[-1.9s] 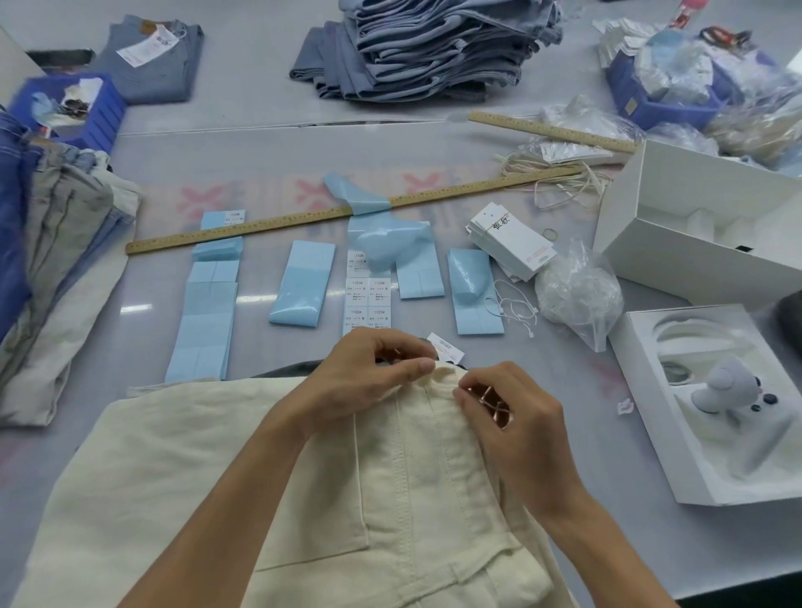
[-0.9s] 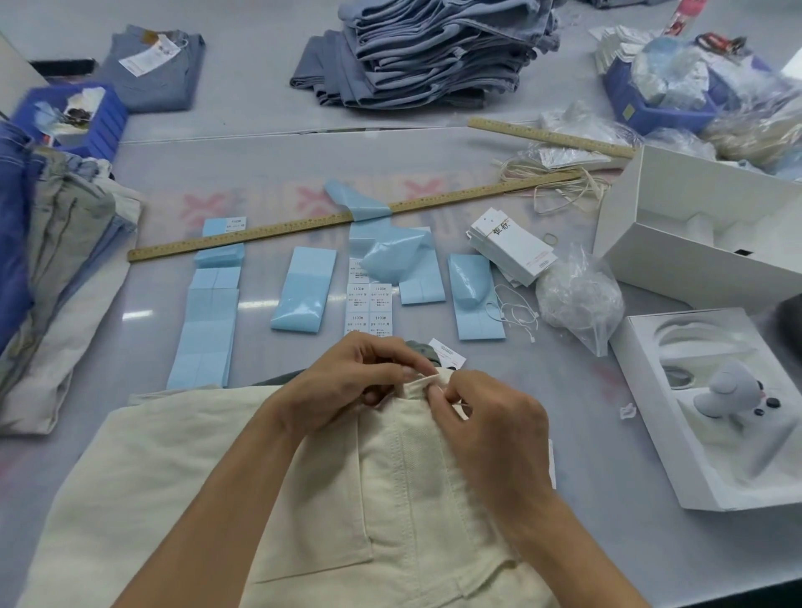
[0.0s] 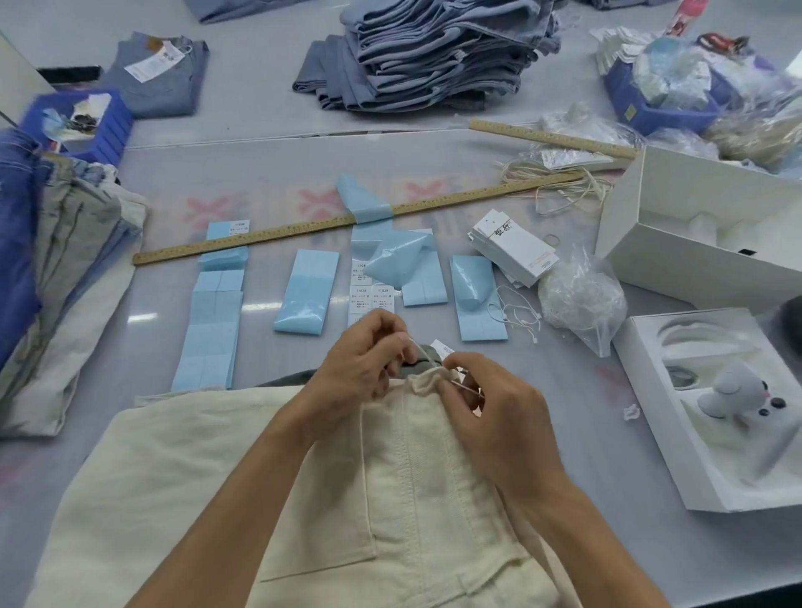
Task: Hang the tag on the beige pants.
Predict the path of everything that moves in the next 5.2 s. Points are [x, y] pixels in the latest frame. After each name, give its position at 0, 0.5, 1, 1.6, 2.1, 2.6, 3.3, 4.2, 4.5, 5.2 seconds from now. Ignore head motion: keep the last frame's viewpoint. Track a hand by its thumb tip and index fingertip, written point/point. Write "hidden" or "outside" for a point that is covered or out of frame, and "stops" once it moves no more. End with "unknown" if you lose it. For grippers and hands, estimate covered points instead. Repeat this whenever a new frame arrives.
white hang tag with string: [470, 389] [571, 540] [508, 539] [481, 532] [483, 471] [485, 489] [465, 503] [459, 497] [379, 489] [327, 473]
left hand: [403, 338]/[405, 343] [408, 325]/[410, 337] [404, 336]/[408, 346] [447, 371]/[447, 373] [438, 370]/[445, 347] [452, 381]/[437, 357] [449, 369]/[430, 363] [427, 434]/[412, 370] [377, 415]/[408, 382] [147, 417]/[145, 391]
right hand: [442, 381]/[444, 365] [494, 428]/[486, 396] [489, 480]/[482, 461] [476, 446]/[469, 442] [463, 368]/[459, 364] [461, 372]/[457, 368] [452, 375]/[445, 371] [464, 376]/[464, 371] [471, 408]/[463, 366] [324, 520]/[331, 512]

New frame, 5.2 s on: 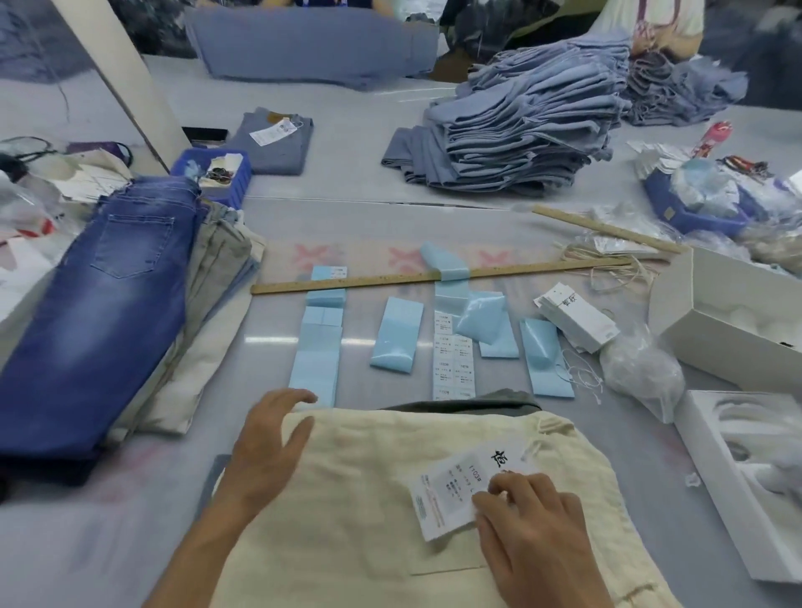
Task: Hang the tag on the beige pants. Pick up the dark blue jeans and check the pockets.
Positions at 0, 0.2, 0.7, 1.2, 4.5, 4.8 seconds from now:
white hang tag with string: [466, 486] [476, 474] [461, 479] [461, 479] hidden hidden
left hand: [308, 422]/[317, 400] [134, 390]/[105, 365] [125, 418]/[97, 382] [74, 416]/[76, 398] unknown
right hand: [489, 518]/[483, 515] [416, 502]/[414, 508] [335, 504]/[343, 505] [340, 497]/[342, 500] unknown

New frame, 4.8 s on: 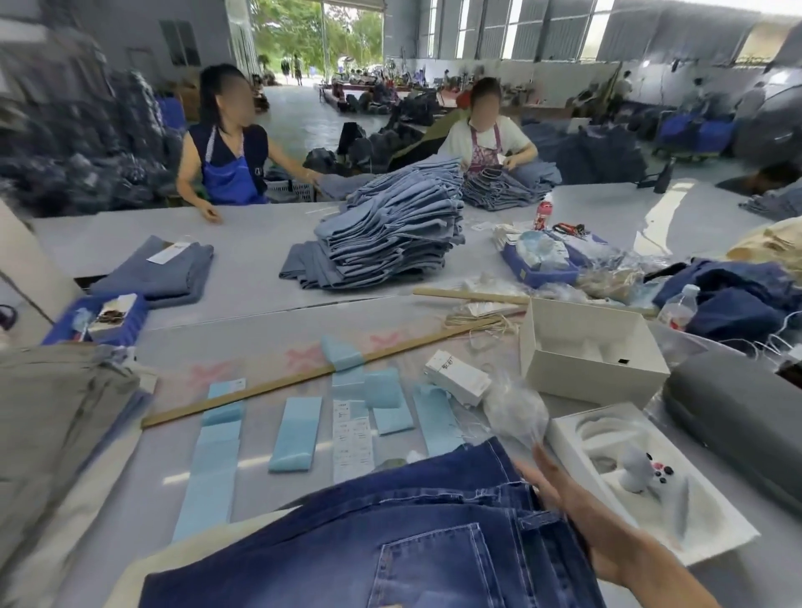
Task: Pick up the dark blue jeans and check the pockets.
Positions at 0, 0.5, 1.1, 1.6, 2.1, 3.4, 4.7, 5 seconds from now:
dark blue jeans: hidden hidden [343, 602] outside outside outside outside [333, 597]

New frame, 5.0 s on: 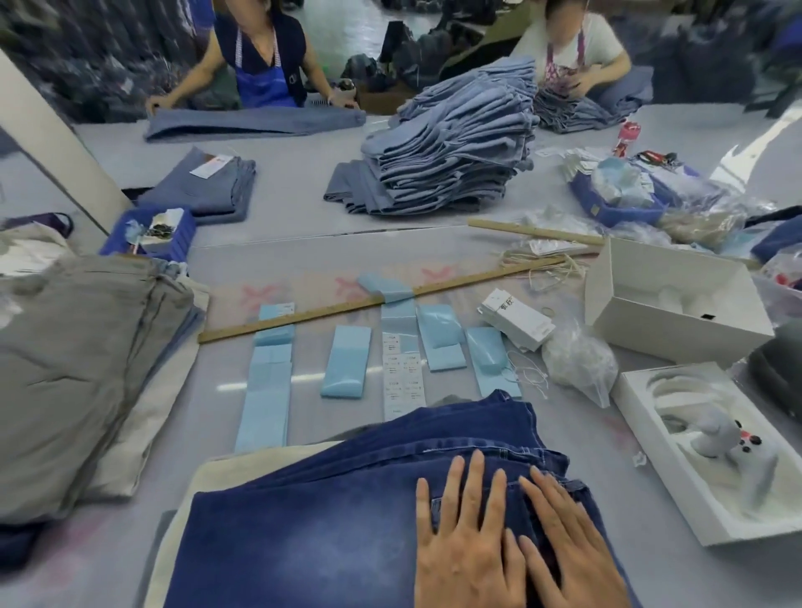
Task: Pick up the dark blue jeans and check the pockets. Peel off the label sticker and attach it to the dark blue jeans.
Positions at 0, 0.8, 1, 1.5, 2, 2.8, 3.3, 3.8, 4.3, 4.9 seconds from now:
right hand: [525, 539]/[523, 487] [384, 323]/[377, 323] [417, 351]/[409, 347] [402, 335]/[400, 340] [401, 341]/[400, 339] [400, 341]/[399, 335] [407, 337]/[408, 327] [405, 332]/[408, 323] [398, 324]/[402, 312] [395, 324]/[398, 309]

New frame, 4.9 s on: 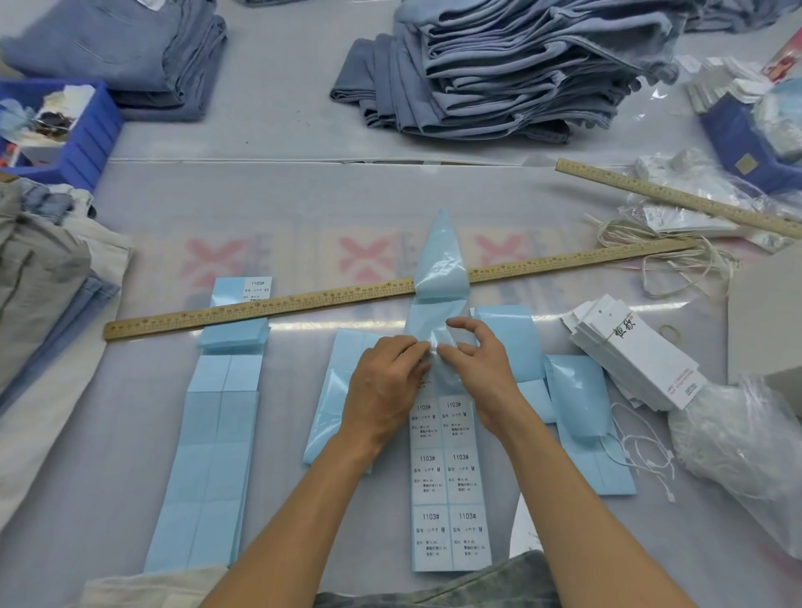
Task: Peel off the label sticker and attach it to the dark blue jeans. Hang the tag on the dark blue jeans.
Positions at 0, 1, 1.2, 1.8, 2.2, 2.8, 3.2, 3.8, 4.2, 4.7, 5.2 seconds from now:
white label sticker: [429, 370] [427, 376] [405, 386] [469, 508] outside outside outside [798, 530] stops
left hand: [419, 361]/[421, 345] [406, 358]/[408, 364] [377, 385]/[373, 388] [422, 464]/[419, 456] [499, 547]/[515, 545] [570, 458]/[593, 411] [727, 400]/[720, 384] [697, 388]/[697, 394] [711, 411]/[690, 397] [701, 378]/[686, 387] [694, 374]/[701, 360]
right hand: [438, 345]/[446, 321] [452, 341]/[458, 318] [454, 340]/[459, 315] [481, 493]/[489, 469] [572, 538]/[586, 511] [675, 503]/[686, 512] [769, 542]/[765, 542] [742, 525]/[747, 526] [745, 528]/[748, 529] [743, 526]/[743, 524] [742, 525]/[745, 523]

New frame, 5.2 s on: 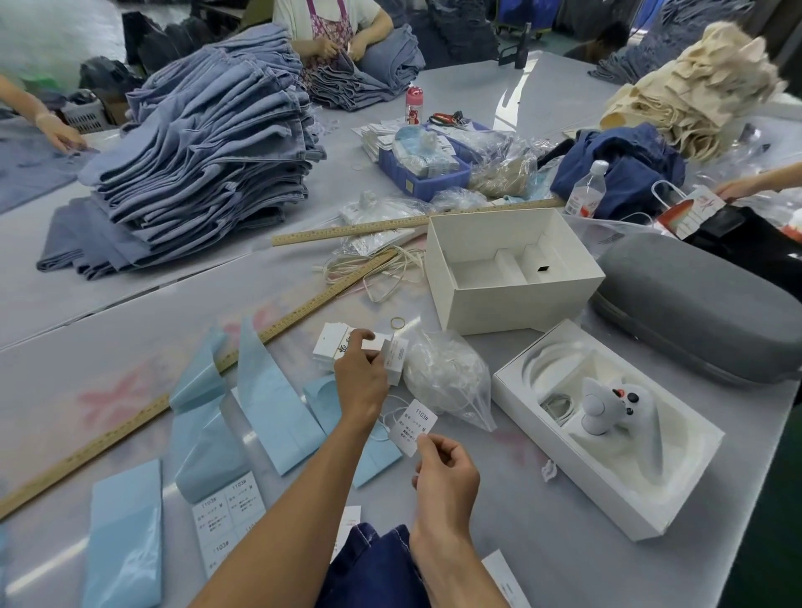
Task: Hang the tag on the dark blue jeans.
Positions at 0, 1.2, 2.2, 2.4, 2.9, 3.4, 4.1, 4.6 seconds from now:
white label sticker: [412, 426] [410, 491] outside outside outside outside outside outside
white hang tag: [363, 347] outside outside outside outside outside outside outside
left hand: [380, 350]/[378, 340] outside outside outside outside outside outside outside
right hand: [422, 437]/[421, 435] [423, 521]/[426, 521] outside outside outside outside [403, 432]/[399, 428] [405, 424]/[405, 426]

